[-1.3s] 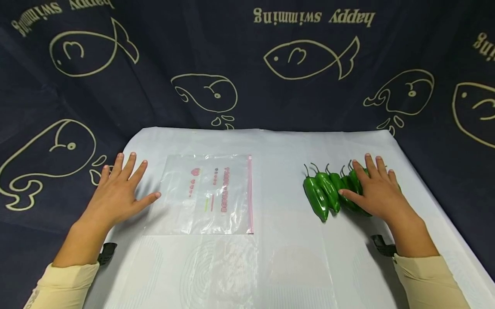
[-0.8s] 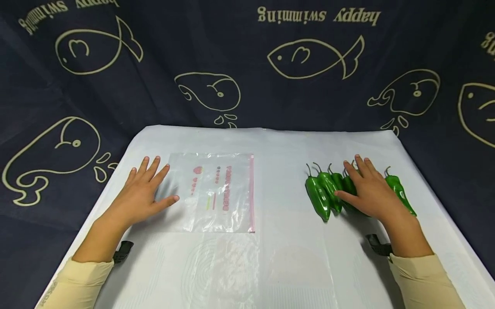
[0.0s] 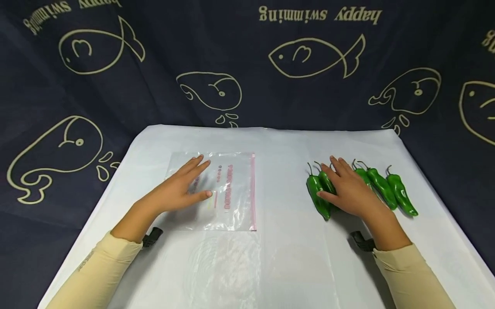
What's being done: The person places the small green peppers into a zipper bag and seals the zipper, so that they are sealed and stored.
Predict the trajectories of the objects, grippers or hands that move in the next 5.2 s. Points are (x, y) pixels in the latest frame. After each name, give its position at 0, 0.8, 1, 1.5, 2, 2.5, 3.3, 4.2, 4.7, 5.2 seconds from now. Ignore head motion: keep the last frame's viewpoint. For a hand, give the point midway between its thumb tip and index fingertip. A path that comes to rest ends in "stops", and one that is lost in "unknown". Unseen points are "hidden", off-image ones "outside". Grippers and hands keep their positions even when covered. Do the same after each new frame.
small green pepper: (317, 197) (317, 197) (317, 197) (317, 197) (317, 197) (316, 198) (313, 195) (292, 185) (280, 182) (268, 180)
left hand: (210, 178) (252, 175) (259, 177) (253, 185) (247, 183) (246, 183) (249, 181) (254, 181) stops
right hand: (322, 181) (314, 182) (312, 183) (312, 184) (311, 186) (310, 187) (307, 183) (286, 171) (274, 167) (264, 165)

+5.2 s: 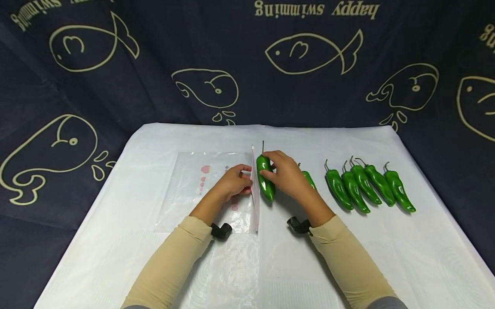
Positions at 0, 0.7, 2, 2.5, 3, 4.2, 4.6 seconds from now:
small green pepper: (265, 179) (265, 182) (259, 187) (259, 189) (254, 192) stops
small green pepper: (309, 181) (309, 181) (309, 181) (309, 181) (309, 181) (308, 191) (308, 192)
right hand: (262, 163) (260, 167) (261, 173) (258, 177) (265, 173) (305, 173) (305, 175)

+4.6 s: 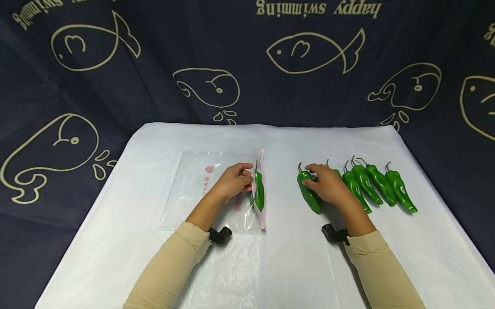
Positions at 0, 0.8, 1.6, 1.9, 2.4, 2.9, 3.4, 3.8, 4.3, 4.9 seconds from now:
small green pepper: (309, 191) (302, 187) (278, 188) (272, 189) (267, 189) (264, 191) (262, 193) (257, 192) stops
right hand: (306, 175) (300, 171) (274, 172) (269, 173) (263, 174) (265, 176) (261, 177) (260, 179) (264, 177) (286, 167)

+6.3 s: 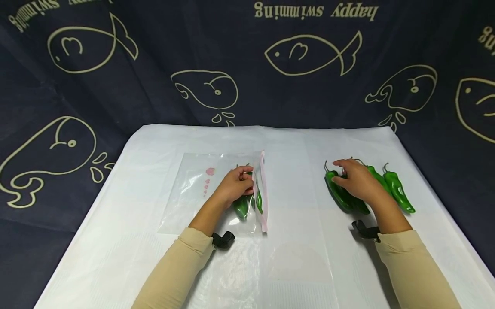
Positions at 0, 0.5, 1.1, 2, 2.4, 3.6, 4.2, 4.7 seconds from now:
small green pepper: (337, 191) (337, 191) (337, 192) (335, 190) (332, 191) (304, 188) (280, 186) (268, 187)
right hand: (335, 171) (331, 174) (330, 177) (328, 177) (325, 176) (298, 173) (277, 170) (267, 172)

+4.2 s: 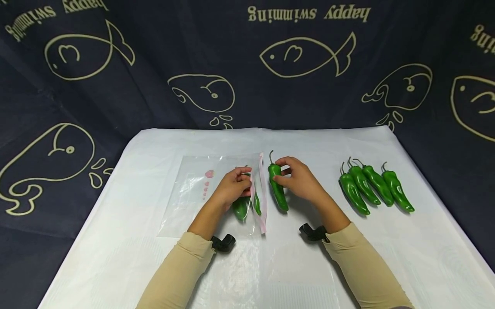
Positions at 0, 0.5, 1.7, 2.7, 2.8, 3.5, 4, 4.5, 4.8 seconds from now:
small green pepper: (277, 187) (266, 189) (266, 196) (259, 197) stops
right hand: (275, 171) (264, 173) (266, 185) (259, 186) (259, 187) (285, 180) (319, 175) (345, 174) (348, 176)

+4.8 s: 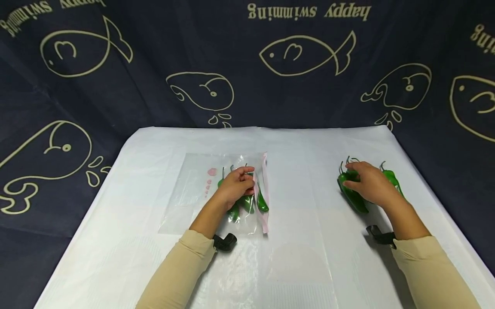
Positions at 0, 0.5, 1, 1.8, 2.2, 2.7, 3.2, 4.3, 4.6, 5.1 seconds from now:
small green pepper: (352, 194) (351, 193) (349, 193) (347, 196) (342, 197) (329, 191) (309, 187) (269, 188) (264, 188) (263, 189)
right hand: (347, 175) (345, 180) (343, 182) (340, 184) (335, 183) (324, 177) (305, 172) (266, 174) (263, 173) (266, 179)

